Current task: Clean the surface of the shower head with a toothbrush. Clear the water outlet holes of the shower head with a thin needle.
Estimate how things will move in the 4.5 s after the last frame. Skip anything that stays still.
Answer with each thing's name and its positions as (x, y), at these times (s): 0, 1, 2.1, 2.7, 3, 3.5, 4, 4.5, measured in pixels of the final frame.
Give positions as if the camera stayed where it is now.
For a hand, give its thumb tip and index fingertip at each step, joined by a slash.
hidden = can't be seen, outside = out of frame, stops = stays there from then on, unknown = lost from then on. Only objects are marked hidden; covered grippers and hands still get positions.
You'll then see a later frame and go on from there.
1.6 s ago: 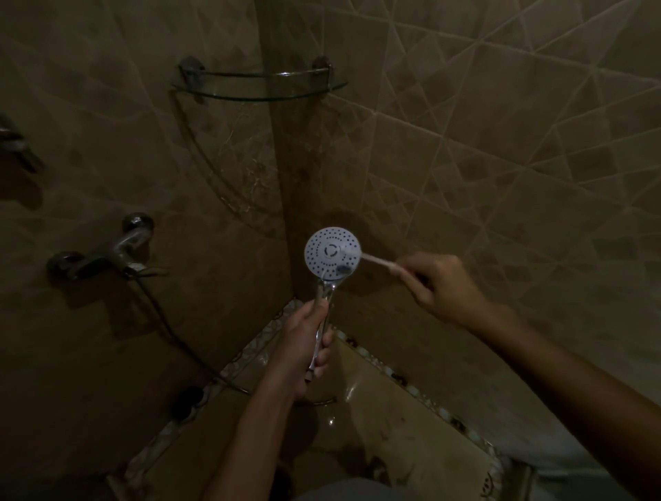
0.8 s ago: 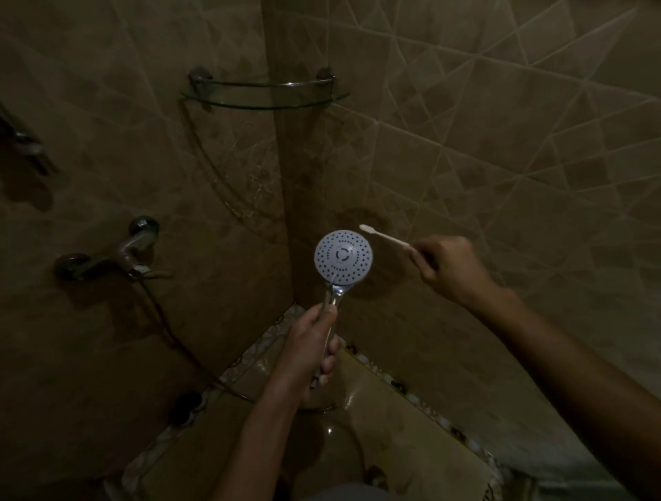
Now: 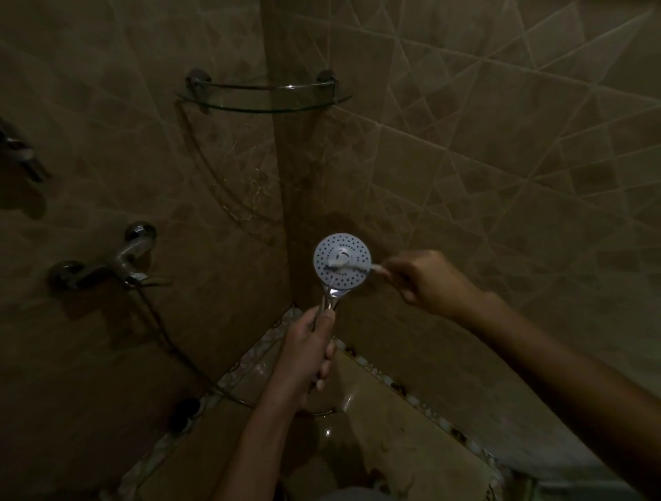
chrome handheld shower head: (340, 273) (339, 269) (306, 256) (234, 192) (216, 158) (221, 161) (233, 170) (302, 202)
white toothbrush: (367, 268) (370, 236) (361, 239) (313, 133) (279, 77) (269, 89) (265, 81) (271, 86)
left hand: (331, 311)/(341, 317) (329, 307)/(337, 314) (300, 295)/(309, 306) (240, 236)/(249, 241) (218, 203)/(227, 207) (218, 201)/(226, 198) (234, 209)/(241, 213) (294, 240)/(313, 256)
right hand: (384, 273)/(385, 279) (382, 245)/(387, 257) (369, 249)/(368, 256) (319, 141)/(317, 150) (287, 75)/(283, 78) (277, 85)/(283, 87) (282, 92)/(283, 84) (290, 233)/(292, 250)

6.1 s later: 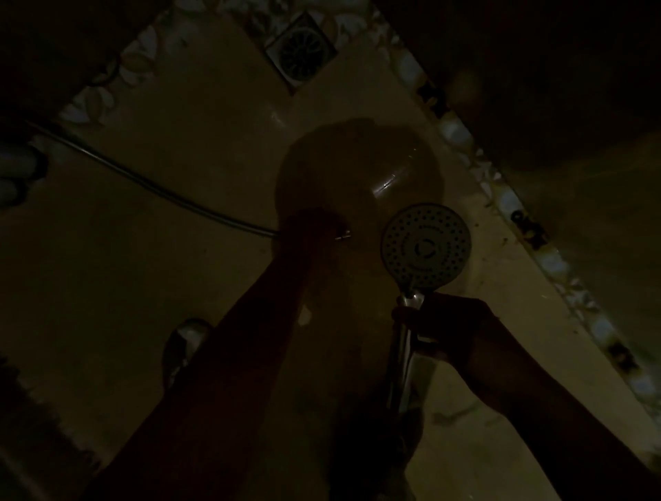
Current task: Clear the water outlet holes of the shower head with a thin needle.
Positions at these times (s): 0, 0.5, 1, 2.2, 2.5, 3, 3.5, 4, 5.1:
chrome handheld shower head: (423, 258) (341, 147) hidden hidden hidden hidden hidden hidden hidden

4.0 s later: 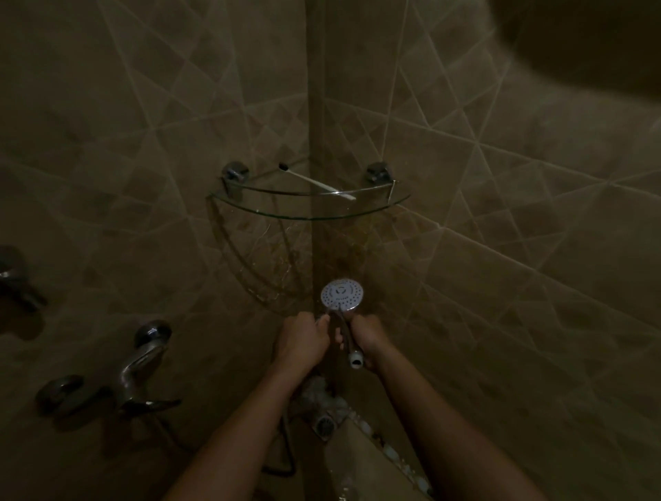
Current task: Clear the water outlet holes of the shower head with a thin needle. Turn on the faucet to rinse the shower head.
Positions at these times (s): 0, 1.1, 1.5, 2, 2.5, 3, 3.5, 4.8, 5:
chrome handheld shower head: (342, 299) (341, 293) (338, 299) (323, 307) (312, 308) (325, 278) (372, 223) (492, 184) (491, 187)
flexible metal shower hose: (284, 471) (292, 427) (280, 419) (229, 489) outside (211, 464) outside outside outside
left hand: (326, 315)/(317, 331) (317, 309)/(310, 324) (303, 310)/(296, 327) (238, 374)/(232, 395) (214, 372)/(211, 384) (224, 375)/(224, 381) (283, 377)/(275, 395) (446, 391)/(456, 390) (452, 398)/(450, 383)
right hand: (345, 317)/(335, 331) (340, 309)/(334, 323) (341, 315)/(334, 332) (330, 323)/(319, 342) (311, 324)/(304, 338) (320, 314)/(312, 318) (359, 271)/(357, 254) (456, 264)/(448, 233) (456, 264)/(451, 237)

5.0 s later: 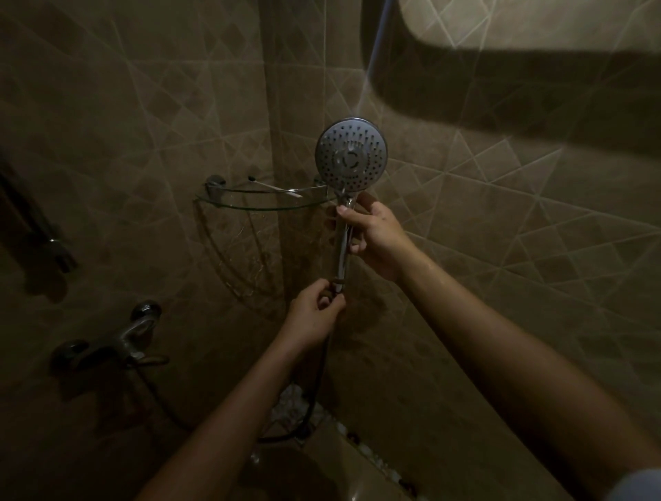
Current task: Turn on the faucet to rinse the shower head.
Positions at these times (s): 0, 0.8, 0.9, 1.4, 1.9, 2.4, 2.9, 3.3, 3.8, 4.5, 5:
chrome handheld shower head: (350, 166) (348, 168) (350, 169) (362, 175) (363, 185) (339, 192) (340, 196) (360, 211) (368, 221) (346, 223) (319, 231)
flexible metal shower hose: (281, 439) (272, 464) (274, 465) (289, 457) (267, 481) (285, 450) (280, 461) (290, 457) (252, 444) (247, 458) (246, 461)
left hand: (347, 294)/(350, 289) (344, 305)/(349, 305) (344, 306)/(349, 304) (350, 325)/(361, 325) (346, 327)/(350, 326) (348, 330)/(352, 330) (348, 331)/(354, 333) (350, 338)/(356, 332) (358, 351)/(364, 344) (354, 357)/(361, 356) (351, 363)/(358, 365)
right hand: (338, 208)/(338, 197) (338, 227)/(340, 203) (339, 228)/(342, 206) (349, 238)/(337, 222) (346, 251)/(347, 228) (344, 261)/(337, 241) (344, 267)/(339, 250) (347, 277)/(341, 262) (353, 293)/(345, 267) (342, 304)/(345, 268) (340, 305)/(335, 276)

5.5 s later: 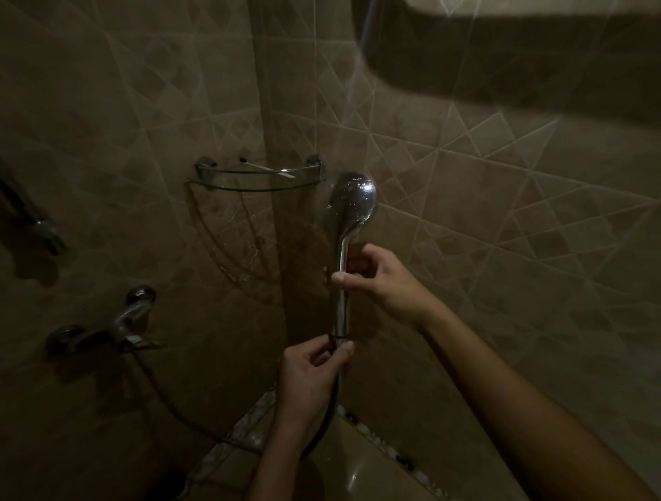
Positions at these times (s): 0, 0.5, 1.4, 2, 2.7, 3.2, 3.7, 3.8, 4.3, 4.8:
chrome handheld shower head: (350, 212) (364, 218) (353, 211) (349, 212) (353, 213) (336, 207) (334, 204) (336, 202) (342, 195) (330, 199)
flexible metal shower hose: (240, 445) (246, 442) (248, 439) (250, 448) (250, 435) (242, 433) (241, 420) (239, 417) (236, 422) (233, 427)
left hand: (351, 346)/(358, 342) (355, 354)/(360, 355) (357, 354)/(361, 356) (355, 354)/(356, 362) (350, 347)/(351, 358) (340, 343)/(340, 356) (347, 331)/(342, 345) (345, 328)/(347, 333) (337, 330)/(340, 341) (340, 333)/(345, 339)
right hand: (337, 277)/(338, 262) (347, 283)/(343, 262) (354, 282)/(347, 256) (343, 279)/(343, 271) (336, 287)/(342, 267) (323, 284)/(322, 250) (318, 270)/(331, 260) (329, 264)/(329, 261) (324, 266)/(325, 260) (330, 270)/(321, 257)

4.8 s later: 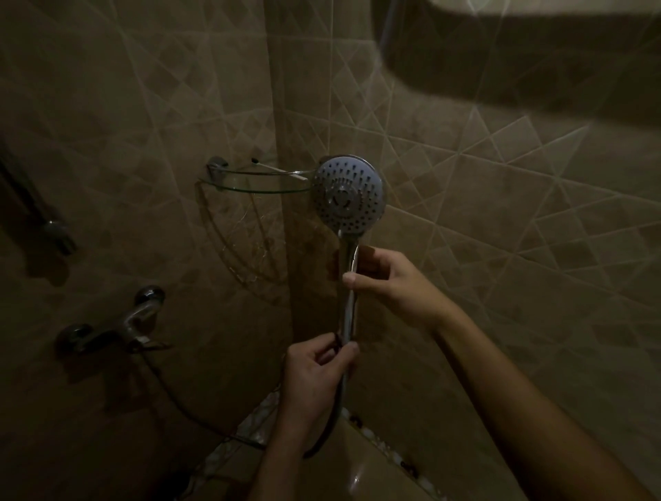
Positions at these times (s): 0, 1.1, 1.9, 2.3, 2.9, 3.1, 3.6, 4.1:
chrome handheld shower head: (348, 206) (367, 199) (321, 197) (311, 223) (328, 259) (330, 262) (330, 274) (331, 276)
flexible metal shower hose: (244, 441) (229, 453) (197, 450) (168, 451) (240, 437) (236, 440) (232, 447) (235, 428)
left hand: (355, 344)/(360, 351) (377, 330)/(361, 325) (367, 347)/(363, 363) (322, 341)/(319, 339) (176, 344)/(177, 352) (156, 338)/(159, 342) (143, 330)/(152, 336) (134, 331)/(157, 342)
right hand: (346, 279)/(337, 266) (343, 244)/(348, 259) (294, 259)/(312, 268) (296, 277)/(288, 271) (319, 277)/(323, 285) (319, 282)/(324, 289) (321, 292)/(323, 297) (319, 296)/(321, 303)

